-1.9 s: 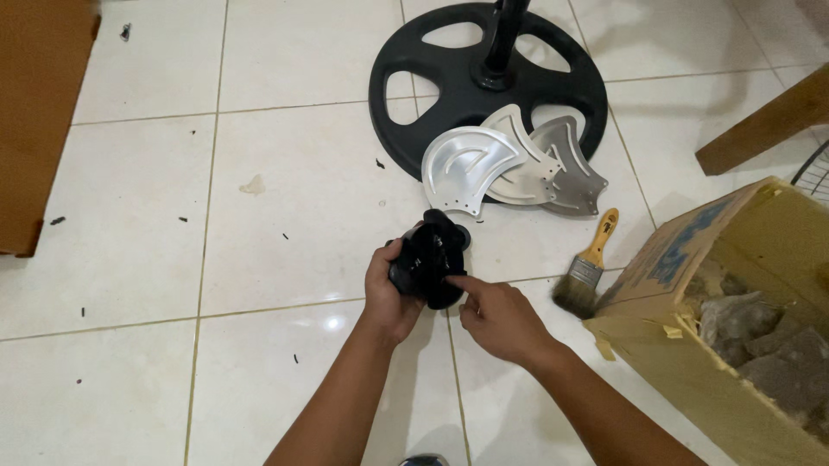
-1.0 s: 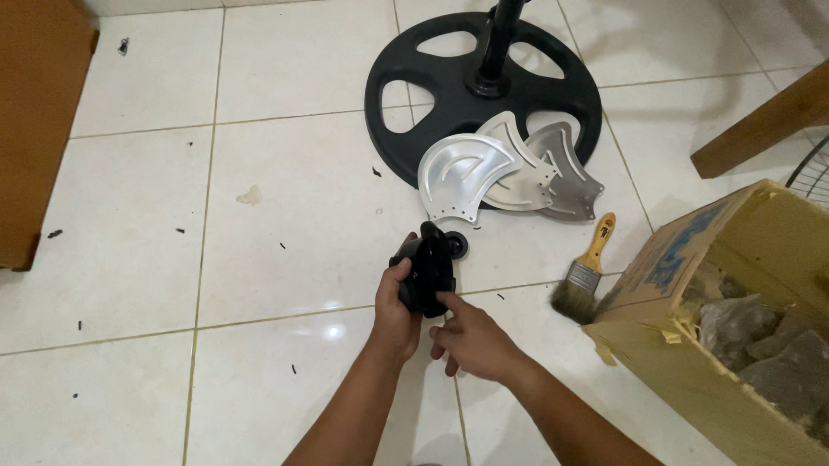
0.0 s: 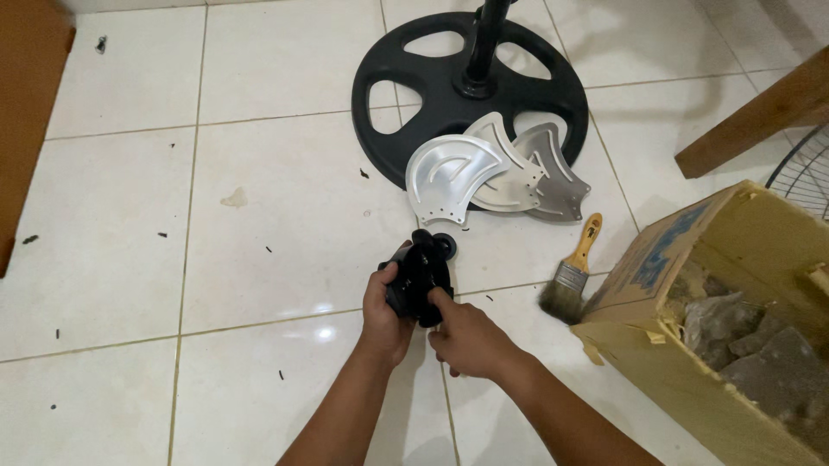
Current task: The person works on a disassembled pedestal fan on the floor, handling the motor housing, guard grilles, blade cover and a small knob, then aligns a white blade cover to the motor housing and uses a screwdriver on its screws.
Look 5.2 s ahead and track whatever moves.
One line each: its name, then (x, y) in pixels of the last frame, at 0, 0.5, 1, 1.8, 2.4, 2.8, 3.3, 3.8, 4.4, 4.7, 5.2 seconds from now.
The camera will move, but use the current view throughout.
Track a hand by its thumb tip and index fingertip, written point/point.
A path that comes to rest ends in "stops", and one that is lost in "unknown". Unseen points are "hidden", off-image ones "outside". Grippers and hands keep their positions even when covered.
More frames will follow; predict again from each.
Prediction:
black plastic fan hub housing: (420, 278) (420, 273) (422, 271) (427, 275) (407, 271) (402, 275) (394, 267) (402, 267) (413, 262) (458, 276) (381, 271)
left hand: (390, 266)/(414, 244) (395, 261)/(414, 239) (395, 260)/(410, 235) (397, 262)/(421, 240) (375, 259)/(402, 240) (366, 264)/(400, 252) (353, 258)/(388, 255) (373, 259)/(400, 234) (392, 261)/(405, 226) (468, 313)/(454, 240) (345, 270)/(366, 246)
right hand: (435, 337)/(430, 310) (440, 328)/(440, 309) (421, 334)/(422, 297) (433, 322)/(426, 310) (425, 311)/(418, 300) (423, 322)/(411, 311) (419, 313)/(416, 309) (416, 319)/(420, 314) (453, 288)/(434, 293) (452, 290)/(431, 286) (465, 284)/(451, 284)

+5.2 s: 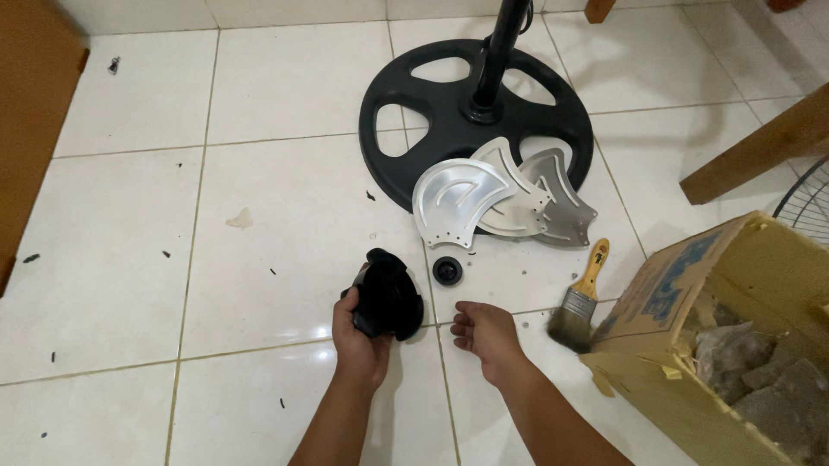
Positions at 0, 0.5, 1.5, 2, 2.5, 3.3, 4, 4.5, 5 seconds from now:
black plastic fan hub housing: (387, 296) (429, 321) (361, 366) (358, 357) stops
left hand: (351, 294)/(372, 269) (381, 307)/(405, 292) (342, 314)/(348, 319) (419, 325)/(418, 317) (429, 336)/(433, 330) (441, 273)/(437, 258) (440, 270)/(435, 257) (437, 250)/(435, 240) (383, 278)/(376, 262)
right hand: (470, 308)/(456, 308) (514, 326)/(510, 332) (483, 335)/(489, 328) (471, 368)/(479, 360) (467, 317)/(473, 311) (463, 282)/(467, 278) (503, 273)/(512, 262) (545, 270)/(559, 277) (488, 269)/(493, 268)

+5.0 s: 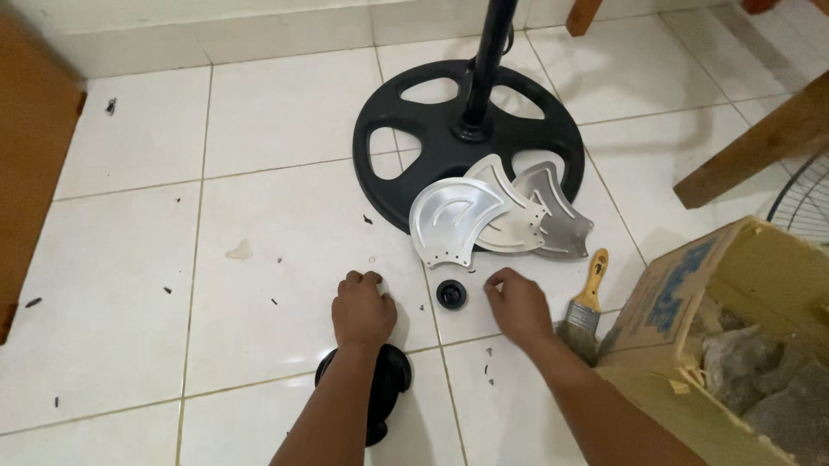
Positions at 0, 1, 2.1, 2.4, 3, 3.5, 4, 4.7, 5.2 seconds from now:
shiny silver fan blade: (452, 217) (452, 217) (441, 216) (437, 202) (431, 215) stops
pale silver fan blade: (508, 210) (508, 210) (496, 206) (488, 201) stops
grey metal fan blade: (554, 212) (554, 212) (513, 183) stops
yellow-handled paintbrush: (584, 308) (584, 308) (584, 308) (584, 308) (584, 308) (581, 314) (604, 332) stops
left hand: (384, 299)/(376, 283) (400, 299)/(391, 280) (484, 286)/(479, 243) (480, 272)/(474, 233) (402, 287)/(393, 251) (403, 287)/(403, 253) (448, 322)/(451, 315) (484, 378)/(486, 372) (439, 294)/(438, 288)
right hand: (487, 285)/(492, 283) (499, 287)/(509, 276) (513, 259)/(519, 248) (574, 252)/(580, 245) (547, 240)/(553, 238) (551, 277)/(558, 277) (549, 323)/(555, 320) (503, 349)/(506, 350) (491, 346)/(497, 348)

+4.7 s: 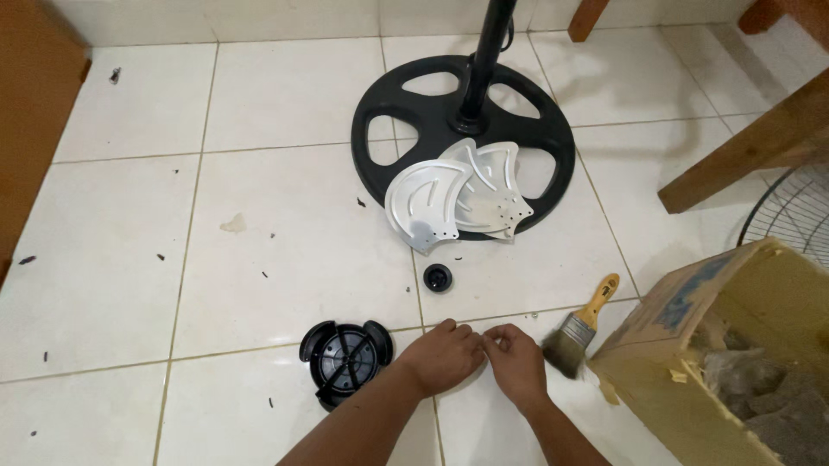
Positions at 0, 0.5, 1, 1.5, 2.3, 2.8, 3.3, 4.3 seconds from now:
left hand: (465, 363)/(467, 358) (427, 281)/(426, 275) (431, 288)/(423, 274) (433, 284)/(429, 274) (408, 293)/(408, 291) (438, 278)/(439, 271) (437, 287)/(435, 278) (441, 298)/(436, 255)
right hand: (485, 337)/(488, 339) (474, 334)/(480, 336) (466, 306)/(471, 309) (442, 275)/(448, 272) (469, 305)/(474, 305) (467, 305)/(474, 306) (473, 294)/(469, 300) (463, 304)/(458, 312)

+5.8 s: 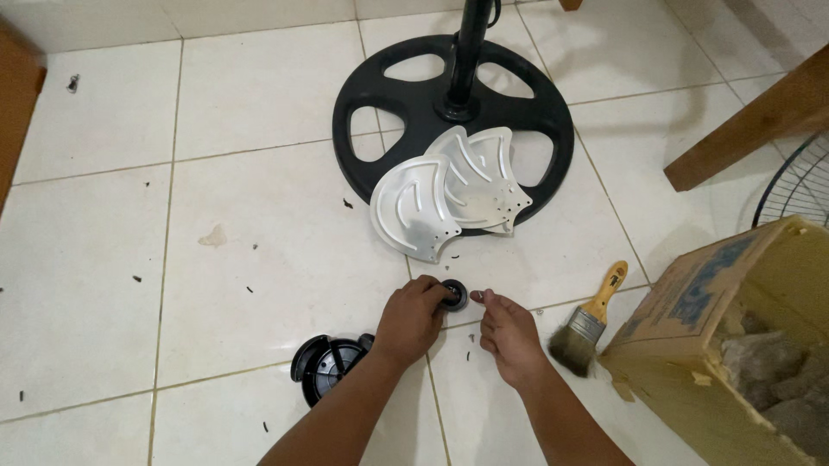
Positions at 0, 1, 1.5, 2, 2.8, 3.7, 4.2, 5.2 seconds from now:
left hand: (442, 312)/(448, 298) (445, 314)/(445, 302) (455, 310)/(440, 285) (449, 312)/(441, 287) (442, 317)/(439, 289) (391, 292)/(388, 282) (458, 317)/(441, 285) (454, 314)/(443, 283)
right hand: (485, 291)/(469, 299) (488, 300)/(490, 302) (473, 324)/(481, 322) (479, 300)/(480, 291) (511, 330)/(516, 323) (469, 300)/(476, 297) (555, 311)/(562, 305) (484, 303)/(479, 301)

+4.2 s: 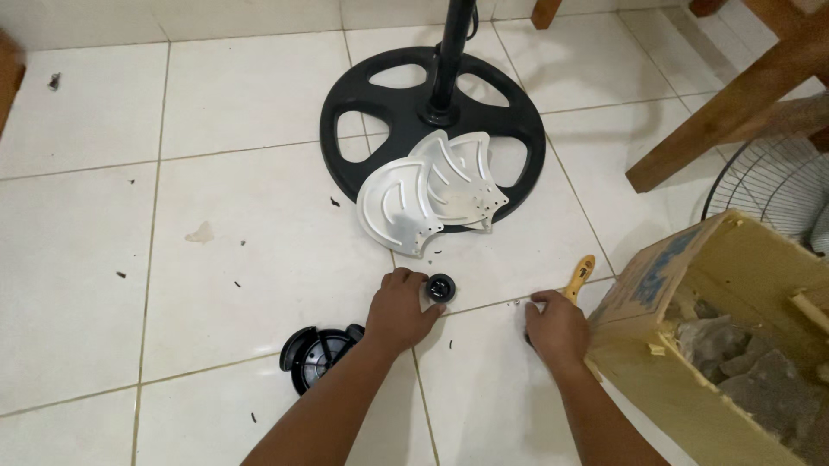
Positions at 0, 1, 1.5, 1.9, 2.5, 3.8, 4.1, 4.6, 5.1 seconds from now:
small round black knob: (439, 287) (439, 290) (439, 289) (437, 289) (438, 290) (416, 292) stops
left hand: (441, 311)/(424, 281) (437, 308)/(426, 279) (438, 309)/(426, 279) (435, 307)/(426, 278) (436, 310)/(426, 278) (418, 314)/(409, 281) stops
right hand: (530, 305)/(537, 299) (464, 298)/(460, 296) (479, 296)/(478, 302) (441, 296)/(443, 293) (453, 300)/(456, 298) (438, 281)/(441, 282) (436, 296)/(435, 297) (434, 302)/(430, 303) (467, 299)/(456, 300)

